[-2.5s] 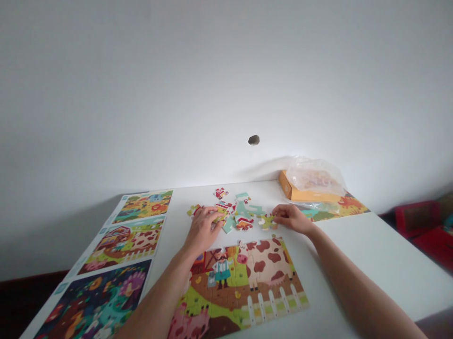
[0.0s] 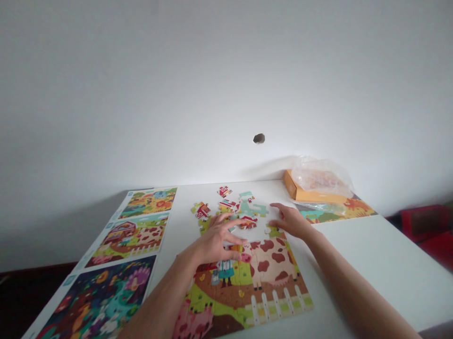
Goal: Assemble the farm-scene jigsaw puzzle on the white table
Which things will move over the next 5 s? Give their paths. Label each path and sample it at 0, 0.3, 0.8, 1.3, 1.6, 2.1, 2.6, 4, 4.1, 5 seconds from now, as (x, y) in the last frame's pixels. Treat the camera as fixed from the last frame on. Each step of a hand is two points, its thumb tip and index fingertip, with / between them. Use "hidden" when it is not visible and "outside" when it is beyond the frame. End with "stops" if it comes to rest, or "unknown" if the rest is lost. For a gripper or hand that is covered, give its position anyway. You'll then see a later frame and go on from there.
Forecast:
red striped roof puzzle piece: (248, 222) (248, 222) (248, 222) (248, 222) (248, 222) (248, 222) (241, 227) (235, 224) (234, 223) (256, 209)
left hand: (243, 261)/(247, 244) (242, 260)/(247, 245) (243, 262)/(247, 246) (243, 260)/(247, 244) (241, 252)/(246, 244) (238, 241)/(246, 225) (235, 233)/(241, 214) (228, 223)/(237, 212) (228, 223)/(237, 213) (230, 220)/(235, 210)
right hand: (270, 223)/(271, 206) (279, 225)/(272, 207) (268, 234)/(268, 209) (271, 221)/(269, 208) (273, 218)/(269, 209) (274, 213)/(269, 209) (255, 216)/(254, 204) (256, 213)/(261, 218) stops

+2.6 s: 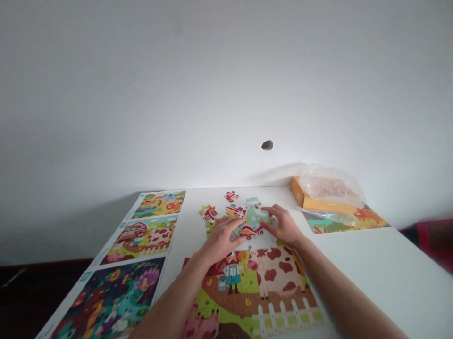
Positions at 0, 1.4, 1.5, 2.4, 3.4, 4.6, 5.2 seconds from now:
red striped roof puzzle piece: (248, 232) (242, 229) (242, 228) (263, 215) (270, 216) stops
left hand: (243, 238)/(248, 219) (236, 227)/(245, 217) (236, 227)/(245, 218) (238, 225)/(243, 215) (238, 234)/(242, 222) (207, 220)/(208, 207) (221, 222)/(222, 213)
right hand: (262, 222)/(262, 210) (264, 218)/(269, 224) (265, 217)/(270, 225) (266, 215)/(271, 223) (274, 210)/(275, 208) (267, 216)/(263, 217) (267, 216)/(264, 217)

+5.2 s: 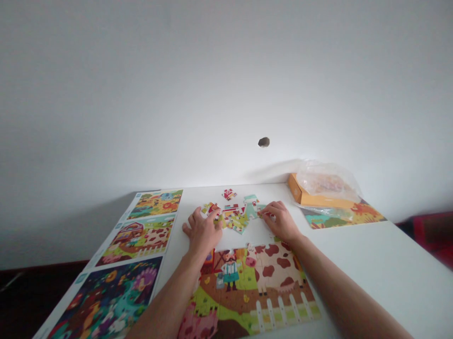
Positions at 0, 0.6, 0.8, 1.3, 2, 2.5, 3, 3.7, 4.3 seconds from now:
green patterned puzzle piece: (234, 222) (234, 222) (234, 222) (234, 222) (236, 219) (241, 220) (252, 223) (264, 236) (262, 236)
left hand: (218, 221)/(219, 211) (218, 220)/(212, 215) (225, 217)/(224, 211) (229, 222)/(232, 212) (228, 226)/(230, 222) (230, 222)/(232, 225) (241, 228)/(243, 215) (241, 230)/(247, 224) (241, 231)/(248, 227)
right hand: (264, 214)/(261, 215) (264, 213)/(262, 214) (262, 215)/(260, 213) (259, 220)/(257, 209) (259, 219)/(256, 214) (256, 223)/(253, 215) (256, 222)/(256, 216) (264, 229)/(261, 226) (261, 234)/(255, 230)

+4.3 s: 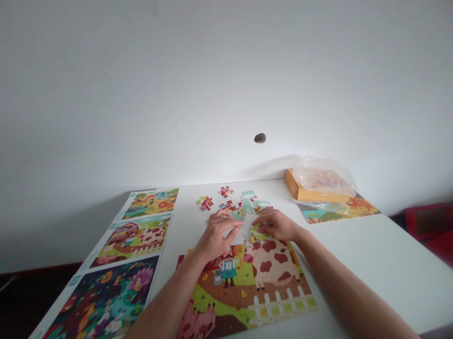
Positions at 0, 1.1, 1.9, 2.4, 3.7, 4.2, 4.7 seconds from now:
left hand: (238, 228)/(245, 224) (200, 221)/(211, 208) (202, 222)/(212, 213) stops
right hand: (257, 230)/(252, 227) (262, 241)/(257, 227) (264, 242)/(256, 228) (263, 219)/(258, 218) (262, 236)/(251, 226) (269, 241)/(253, 222) (271, 240)/(257, 229)

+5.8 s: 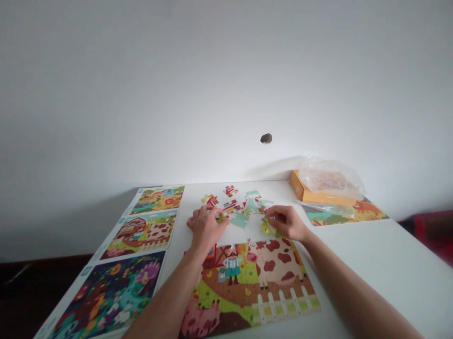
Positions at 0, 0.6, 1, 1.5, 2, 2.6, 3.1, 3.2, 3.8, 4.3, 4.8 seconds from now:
green patterned puzzle piece: (268, 225) (256, 208) stops
mint sky puzzle piece: (240, 219) (240, 219) (242, 223) (242, 223) (250, 223) (268, 230) stops
left hand: (226, 218)/(223, 213) (228, 219)/(226, 212) (238, 230)/(242, 219) (240, 225)/(243, 218) (242, 224)/(242, 224) (242, 225)/(245, 225) (241, 226)/(245, 226) (241, 225)/(245, 226) (244, 233)/(251, 235) stops
right hand: (269, 221)/(266, 220) (266, 216)/(261, 212) (263, 219)/(258, 216) (254, 230)/(251, 224) (254, 221)/(261, 226) (267, 221)/(261, 224) (261, 223)/(260, 225) (262, 230)/(259, 226) (267, 238)/(262, 227) (272, 228)/(269, 223) (272, 238)/(267, 227)

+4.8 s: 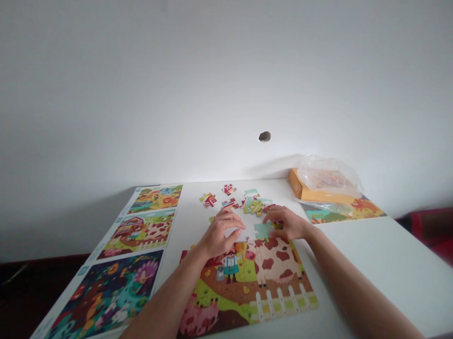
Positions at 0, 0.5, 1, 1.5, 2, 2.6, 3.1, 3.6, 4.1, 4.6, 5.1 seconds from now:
mint sky puzzle piece: (263, 230) (263, 229) (259, 214) (253, 207) (250, 201) stops
lime green puzzle piece with dark spots: hidden hidden (221, 219) (224, 216) (237, 221) (247, 219) (250, 226) (249, 228) (251, 224) stops
left hand: (241, 230)/(247, 232) (241, 230)/(246, 232) (221, 215)/(217, 212) (228, 216)/(226, 213) (237, 223)/(237, 208) (238, 221)/(240, 221) (242, 224)/(243, 227) (242, 224)/(247, 218) (243, 231)/(248, 214) stops
right hand: (270, 236)/(265, 226) (271, 237)/(265, 224) (263, 216)/(264, 213) (264, 213)/(260, 211) (261, 219)/(255, 214) (259, 225)/(260, 226) (257, 224)/(258, 226) (257, 225)/(262, 231) stops

